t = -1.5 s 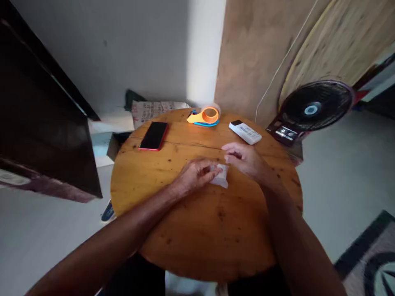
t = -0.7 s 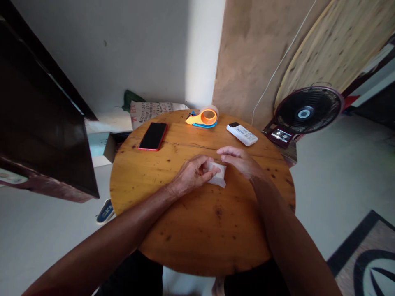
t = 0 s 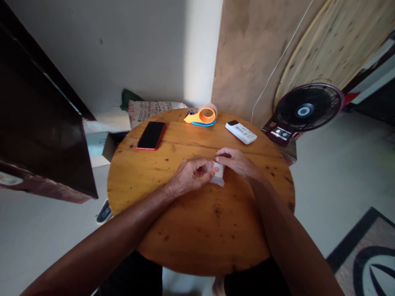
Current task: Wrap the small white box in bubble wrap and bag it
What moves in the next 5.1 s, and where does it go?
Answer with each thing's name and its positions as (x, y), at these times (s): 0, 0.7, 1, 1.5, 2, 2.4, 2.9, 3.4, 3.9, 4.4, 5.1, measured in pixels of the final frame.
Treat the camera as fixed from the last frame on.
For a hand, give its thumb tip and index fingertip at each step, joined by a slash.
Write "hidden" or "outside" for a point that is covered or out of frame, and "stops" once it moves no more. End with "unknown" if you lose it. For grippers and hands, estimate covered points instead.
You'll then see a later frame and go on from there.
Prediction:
right hand: (216, 159)/(215, 158) (217, 157)/(215, 156) (219, 156)/(217, 158) (217, 157)/(217, 160) (218, 159)/(216, 162) (218, 159)/(216, 162) (220, 163)/(214, 167) (222, 168)/(214, 169) (221, 158)/(216, 153) (218, 162)/(213, 161) (217, 163)/(213, 163)

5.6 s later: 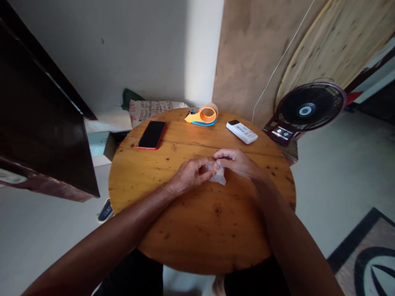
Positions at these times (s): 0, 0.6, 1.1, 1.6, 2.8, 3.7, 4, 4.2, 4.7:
small white box: (217, 169) (217, 170) (217, 169) (217, 168) (214, 177) stops
pinkish bubble wrap sheet: (218, 173) (217, 173) (217, 173) (217, 172) (216, 174) (212, 170) (212, 170) (210, 170) (214, 168)
left hand: (214, 173)/(216, 167) (214, 171)/(213, 163) (207, 171)/(206, 171) (210, 171)/(206, 173) (214, 172)/(208, 171) (208, 161)/(201, 168) (205, 158)/(197, 164) (202, 157)/(195, 161) (197, 156)/(191, 161)
right hand: (217, 163)/(213, 161) (224, 154)/(221, 152) (219, 168)/(215, 159) (220, 158)/(218, 161) (225, 155)/(224, 147) (224, 148)/(225, 153) (225, 158)/(225, 162) (231, 150)/(233, 156) (234, 161)/(236, 165)

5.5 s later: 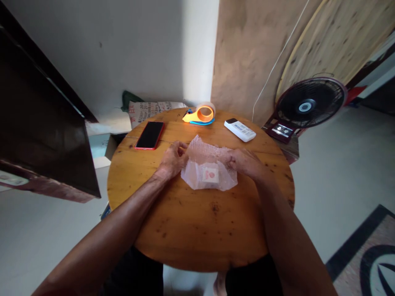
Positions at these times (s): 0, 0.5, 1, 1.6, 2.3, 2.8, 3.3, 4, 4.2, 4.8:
small white box: (210, 175) (210, 175) (210, 175) (210, 175) (211, 177) (211, 176) (231, 173) (256, 170) stops
pinkish bubble wrap sheet: (209, 165) (210, 166) (208, 167) (206, 186) (205, 189) (204, 190) (204, 185) stops
left hand: (187, 158)/(188, 151) (198, 162)/(202, 155) (200, 172)/(201, 178) (198, 204)/(211, 201) (204, 173)/(206, 164) (214, 198)/(213, 152) (215, 209)/(220, 170) (215, 205)/(218, 168) (212, 183)/(211, 160) (209, 181)/(207, 157)
right hand: (232, 164)/(228, 165) (225, 162)/(219, 164) unknown

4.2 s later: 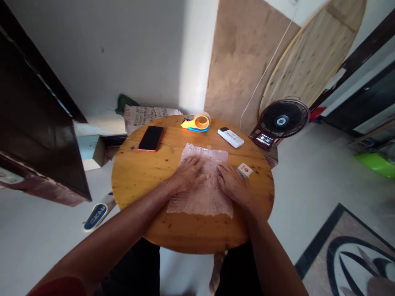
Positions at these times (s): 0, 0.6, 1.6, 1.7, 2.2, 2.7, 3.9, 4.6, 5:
small white box: (245, 170) (245, 170) (245, 170) (245, 170) (245, 170) (245, 170) (201, 172) stops
left hand: (210, 181)/(208, 162) (207, 180)/(205, 159) (208, 185)/(204, 161) (207, 185)/(204, 162) (206, 184)/(201, 159) (205, 184)/(205, 163) (210, 196)/(218, 174) (194, 182)/(202, 162) (193, 183)/(201, 162)
right hand: (221, 177)/(217, 168) (219, 175)/(218, 166) (217, 164)/(213, 161) (219, 164)/(214, 161) (216, 168)/(216, 166) (220, 170)/(217, 168) (205, 176)/(202, 160) (208, 181)/(204, 164) (206, 181)/(202, 167)

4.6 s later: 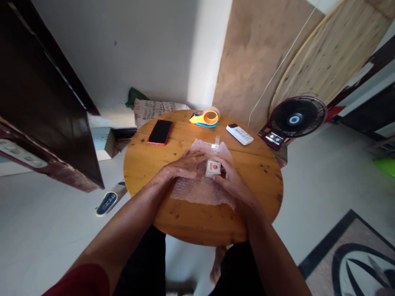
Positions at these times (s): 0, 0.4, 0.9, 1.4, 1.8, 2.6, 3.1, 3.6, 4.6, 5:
pinkish bubble wrap sheet: (206, 176) (205, 177) (205, 177) (202, 175) (205, 175) (210, 164) stops
left hand: (201, 176)/(210, 158) (200, 177)/(209, 158) (199, 177)/(210, 158) (203, 169)/(214, 155) (209, 172)/(217, 164) (212, 169)/(209, 161) (212, 162)/(205, 163) (213, 166)/(207, 166) (208, 166)/(203, 160) (202, 164)/(197, 157)
right hand: (216, 177)/(213, 159) (214, 176)/(210, 162) (214, 177)/(210, 161) (217, 192)/(215, 183) (213, 213)/(209, 201) (222, 167)/(220, 170) (224, 167)/(223, 166) (226, 170)/(226, 171) (214, 176)/(209, 170) (214, 175)/(211, 173)

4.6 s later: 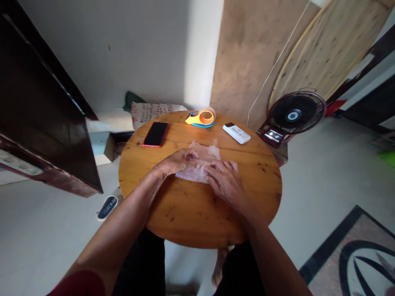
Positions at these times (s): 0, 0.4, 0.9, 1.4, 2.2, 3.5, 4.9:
pinkish bubble wrap sheet: (204, 164) (205, 164) (203, 164) (208, 162) (215, 164) (214, 167) (208, 166)
left hand: (202, 167)/(198, 161) (197, 165)/(192, 158) (194, 172)/(185, 166) (202, 167)/(198, 168) unknown
right hand: (208, 176)/(204, 171) (209, 175)/(206, 173) (208, 176)/(207, 173) (208, 174)/(204, 172) (215, 178)/(212, 163) (227, 175)/(227, 173) (211, 175)/(209, 159)

